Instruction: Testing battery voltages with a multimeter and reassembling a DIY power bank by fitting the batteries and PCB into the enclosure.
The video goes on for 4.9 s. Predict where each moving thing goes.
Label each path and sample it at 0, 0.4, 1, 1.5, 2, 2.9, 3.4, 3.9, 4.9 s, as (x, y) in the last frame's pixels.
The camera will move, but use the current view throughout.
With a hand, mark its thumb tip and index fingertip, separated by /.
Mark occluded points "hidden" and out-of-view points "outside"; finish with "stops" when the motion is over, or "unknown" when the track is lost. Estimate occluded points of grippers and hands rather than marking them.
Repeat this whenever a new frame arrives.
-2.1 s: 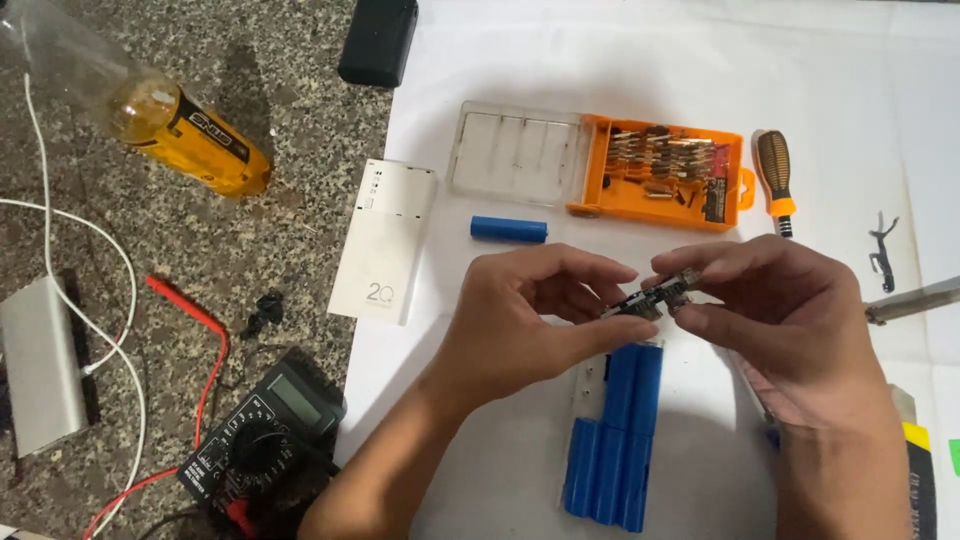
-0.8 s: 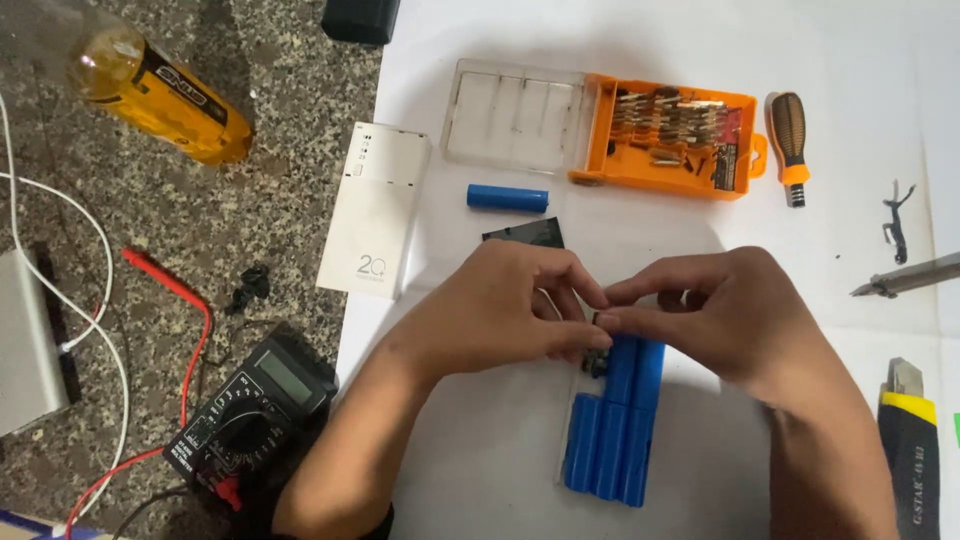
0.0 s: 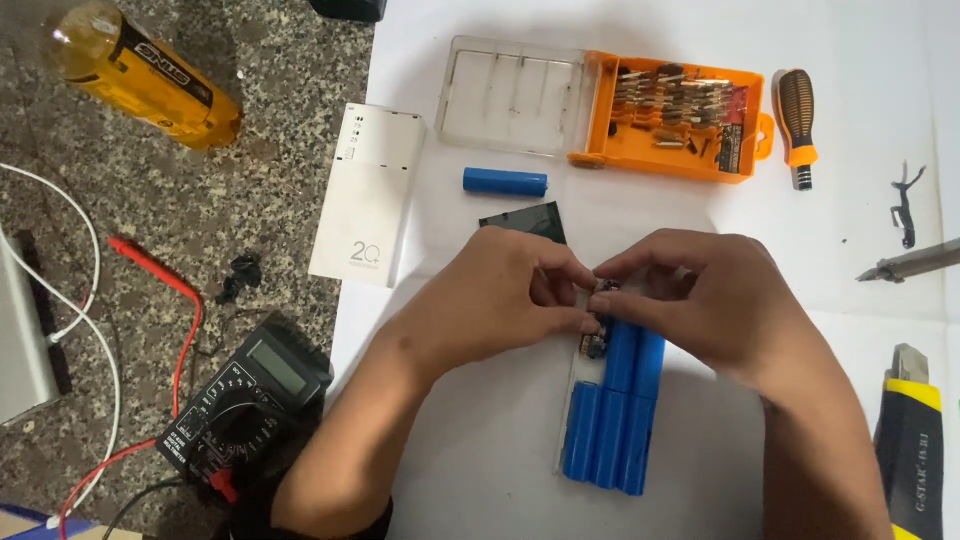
small circuit board with USB ports: (598, 321) (598, 321) (600, 321) (598, 324) (602, 322) (603, 324) (599, 324) (636, 300) (702, 223)
left hand: (600, 329)/(598, 300) (599, 328)/(593, 296) (595, 333)/(599, 292) (582, 364)/(598, 299) (594, 366)/(604, 295) (588, 363)/(598, 298) (584, 364)/(593, 295) (623, 366)/(624, 266) (640, 372)/(649, 312)
right hand: (603, 300)/(602, 285) (599, 308)/(596, 279) (610, 304)/(605, 279) (607, 303)/(611, 270) (616, 303)/(612, 270) (604, 313)/(611, 268) (602, 310)/(603, 275) (660, 284)/(667, 234) (719, 205)/(744, 160)

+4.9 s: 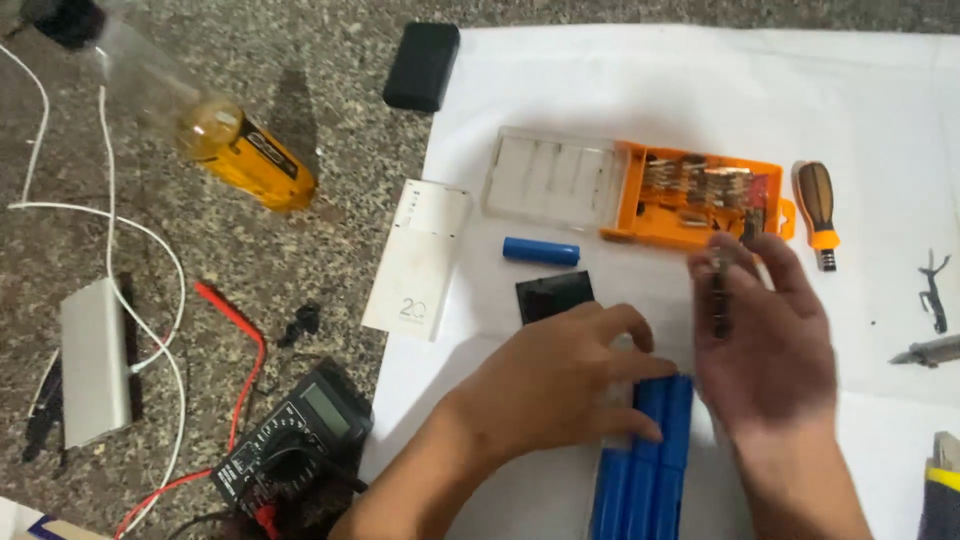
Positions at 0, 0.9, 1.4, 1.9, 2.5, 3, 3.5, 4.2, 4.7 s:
small circuit board with USB ports: (718, 295) (721, 285) (750, 262) (669, 269) (685, 269) (682, 271) (668, 268) (665, 265) (654, 270)
white power bank enclosure shell: (417, 260) (573, 276) (642, 346) (652, 363) stops
left hand: (660, 434)/(669, 376) (523, 242)/(585, 178) (579, 255)/(623, 212) (589, 259)/(634, 268) (594, 271)/(557, 258) (590, 270)/(555, 258) (597, 273)/(557, 256) (611, 272)/(639, 262) (605, 267)/(632, 258)
right hand: (734, 281)/(756, 242) (740, 259)/(706, 242) (745, 272)/(762, 233) (680, 291)/(703, 272) (690, 278)/(722, 287) (680, 289)/(718, 290) (680, 283)/(701, 305) (666, 298)/(674, 315) (657, 310)/(656, 311)

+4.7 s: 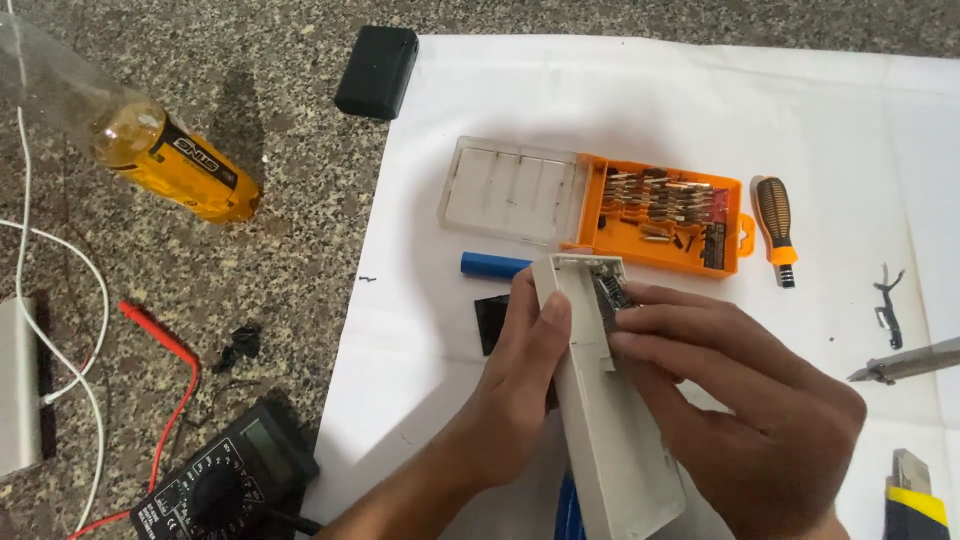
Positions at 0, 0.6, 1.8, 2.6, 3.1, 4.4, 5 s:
small circuit board with USB ports: (615, 295) (609, 303) (583, 311) (574, 301) (578, 305) (585, 296) (583, 292)
white power bank enclosure shell: (607, 399) (604, 396) (570, 383) (562, 373) (564, 375) (575, 372) (574, 372)
left hand: (562, 293)/(594, 280) (559, 293)/(595, 268) (565, 298)/(544, 274) (551, 286)/(543, 256) (555, 287)/(544, 259) (572, 319)/(546, 245) (588, 322)/(543, 245)
right hand: (619, 338)/(618, 340) (625, 335)/(615, 308) (595, 357)/(612, 295) (598, 344)/(600, 298) (605, 337)/(608, 305) (607, 337)/(618, 302) (603, 337)/(616, 301)

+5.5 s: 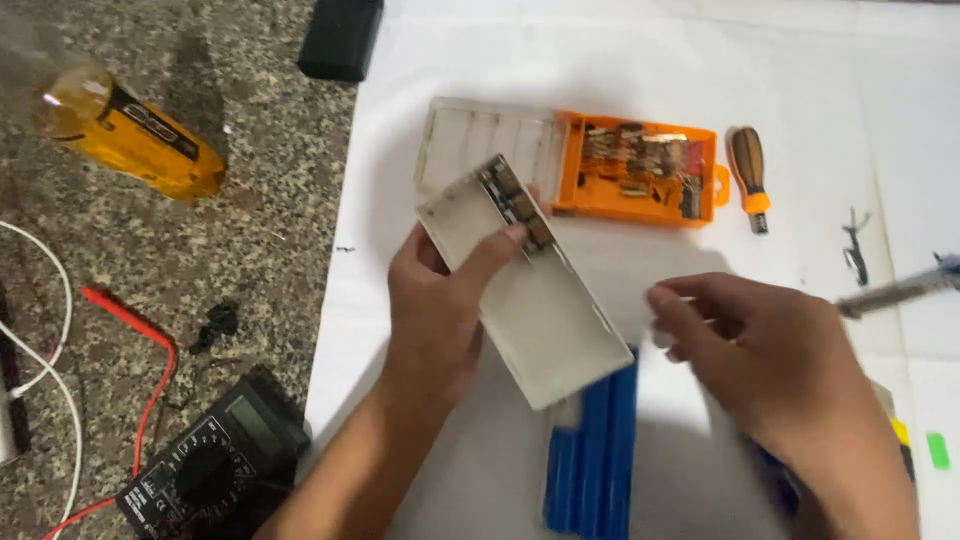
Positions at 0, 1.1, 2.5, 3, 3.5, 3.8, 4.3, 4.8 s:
small circuit board with USB ports: (518, 207) (515, 224) (507, 236) (523, 246) (524, 245) (522, 248) (509, 242) (499, 238)
white power bank enclosure shell: (525, 285) (500, 296) (492, 307) (509, 318) (512, 319) (506, 318) (495, 312) (484, 305)
white cover with blue battery pack: (595, 442) (653, 383) (602, 283) (583, 299) (578, 305) (580, 304) (573, 300) (570, 299)
left hand: (522, 230)/(504, 192) (511, 240)/(473, 160) (486, 247)/(460, 167) (515, 255)/(476, 176) (509, 264)/(478, 179) (507, 263)/(477, 176) (493, 259)/(475, 170) (490, 253)/(466, 162)
right hand: (664, 300)/(654, 309) (596, 382)/(605, 326) (660, 273)/(579, 251) (608, 292)/(577, 289) (607, 299)/(590, 293) (626, 289)/(603, 344) (622, 288)/(600, 347) (620, 287)/(591, 340)

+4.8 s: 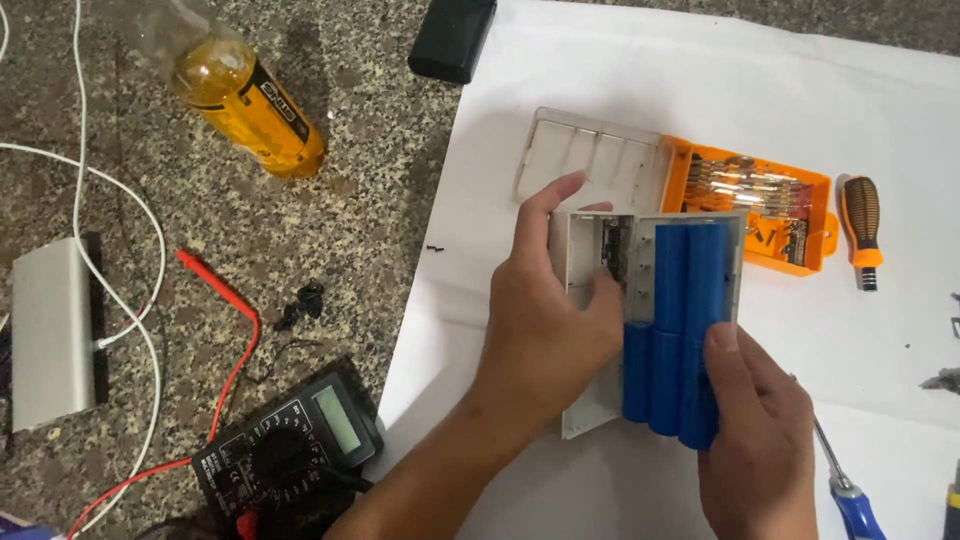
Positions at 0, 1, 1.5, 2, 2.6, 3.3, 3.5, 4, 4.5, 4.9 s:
small circuit board with USB ports: (614, 258) (613, 253) (633, 253) hidden hidden hidden hidden hidden hidden (654, 270)
white power bank enclosure shell: (588, 322) (586, 320) (600, 319) (622, 314) (629, 334) (626, 336) (628, 338) (633, 336) (631, 341) (635, 348)
white cover with blue battery pack: (681, 330) (675, 327) (676, 328) (674, 333) (669, 339) (667, 341) (670, 342) (674, 341) (684, 351) (704, 353)
left hand: (604, 272)/(587, 178) (600, 271)/(592, 176) (615, 231)/(608, 178) (635, 250)/(634, 182) (642, 272)/(645, 202) (637, 263)/(644, 197) (636, 261)/(644, 201) (647, 261)/(652, 196) (641, 257)/(649, 194) (616, 242)/(636, 189)
right hand: (716, 323)/(676, 372) (708, 327)/(669, 376) (707, 329)/(662, 358) (699, 346)/(679, 331) (655, 366)/(699, 298) (651, 362)/(697, 291) (650, 362)/(692, 296) (658, 355)/(700, 296) (690, 359)/(690, 325) (709, 343)/(711, 303)

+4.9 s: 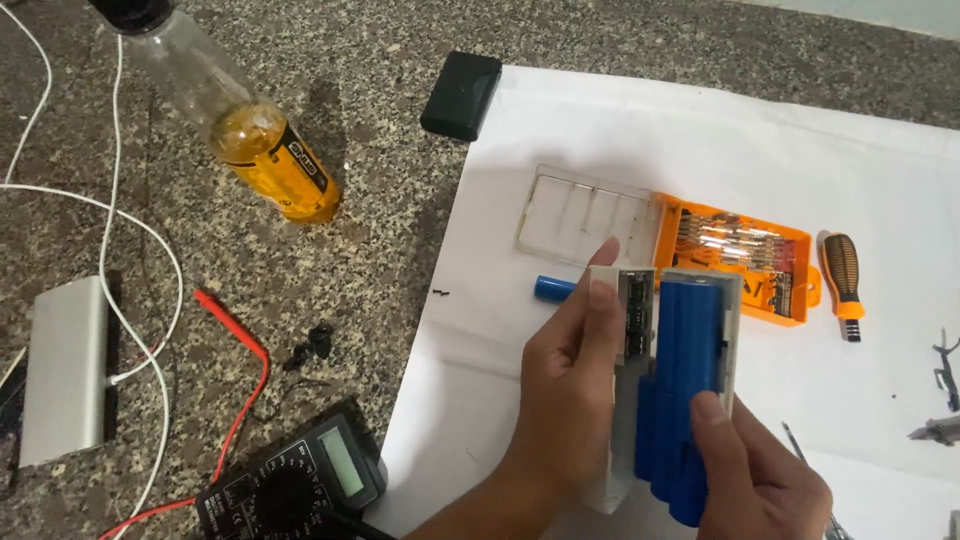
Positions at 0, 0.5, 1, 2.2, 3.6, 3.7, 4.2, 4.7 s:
white power bank enclosure shell: (619, 387) (616, 384) (615, 388) (625, 391) (624, 387) (625, 387) (608, 367) (616, 381)
white cover with blue battery pack: (687, 393) (683, 397) (657, 391) (663, 390) (667, 388) (667, 389) (654, 361) (664, 363)
left hand: (600, 288)/(620, 238) (597, 282)/(616, 236) (607, 294)/(624, 247) (623, 311)/(645, 273) (610, 317)/(650, 272) (609, 318)/(649, 273) (673, 347)/(632, 271) (677, 369)/(638, 289)
right hand: (690, 383)/(693, 345) (688, 371)/(697, 326) (651, 404)/(679, 341) (658, 409)/(684, 351) (653, 425)/(691, 350) (660, 429)/(692, 353) (666, 420)/(673, 347) (693, 376)/(654, 339)

